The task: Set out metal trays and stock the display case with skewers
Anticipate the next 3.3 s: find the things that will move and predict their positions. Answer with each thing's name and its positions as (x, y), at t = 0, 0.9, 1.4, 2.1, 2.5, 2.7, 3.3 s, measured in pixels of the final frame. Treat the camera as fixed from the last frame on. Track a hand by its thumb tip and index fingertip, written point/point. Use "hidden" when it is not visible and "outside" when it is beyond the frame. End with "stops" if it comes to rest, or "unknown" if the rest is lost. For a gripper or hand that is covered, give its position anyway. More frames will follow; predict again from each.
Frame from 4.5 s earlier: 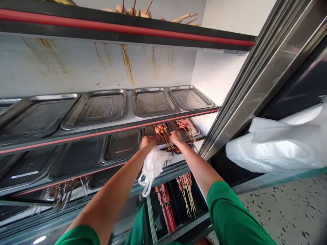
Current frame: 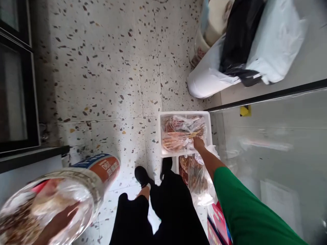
right hand: (196, 142)/(194, 139) (200, 156)/(200, 153) unknown

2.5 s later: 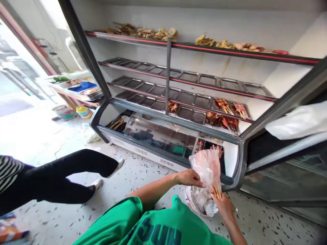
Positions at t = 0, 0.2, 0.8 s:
bunch of shrimp skewers: (208, 170) (186, 152) (141, 130)
clear plastic bag: (205, 167) (183, 151) (138, 131)
sliding glass lid: (158, 137) (158, 137) (168, 139)
left hand: (205, 187)/(194, 185) (166, 146)/(165, 153) (125, 123)/(123, 125)
right hand: (213, 193)/(214, 196) (189, 170)/(190, 172) (147, 144)/(149, 144)

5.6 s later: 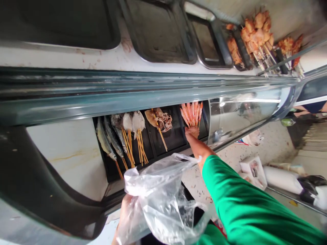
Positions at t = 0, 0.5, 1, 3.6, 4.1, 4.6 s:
bunch of shrimp skewers: (192, 114) (192, 106) (192, 106) hidden hidden hidden
clear plastic bag: hidden (183, 169) (253, 167) (255, 127) stops
bunch of pink meat skewers: hidden hidden hidden (269, 178) (269, 178) (288, 177)
thin clear plastic bag: hidden hidden hidden (269, 178) (269, 178) (289, 179)
right hand: (184, 126)/(186, 128) (277, 226)/(245, 165) outside/(323, 178) unknown

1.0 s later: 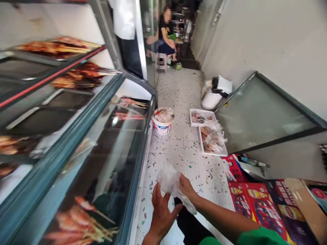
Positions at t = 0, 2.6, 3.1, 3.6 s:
clear plastic bag: (171, 182) (163, 116) stops
bunch of pink meat skewers: hidden (211, 117) (211, 117) (211, 107)
thin clear plastic bag: hidden (211, 117) (211, 117) (212, 108)

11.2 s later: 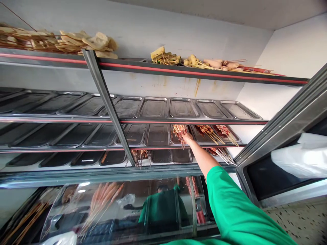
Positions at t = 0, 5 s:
right hand: (181, 133)/(182, 137) (31, 155)/(33, 156)

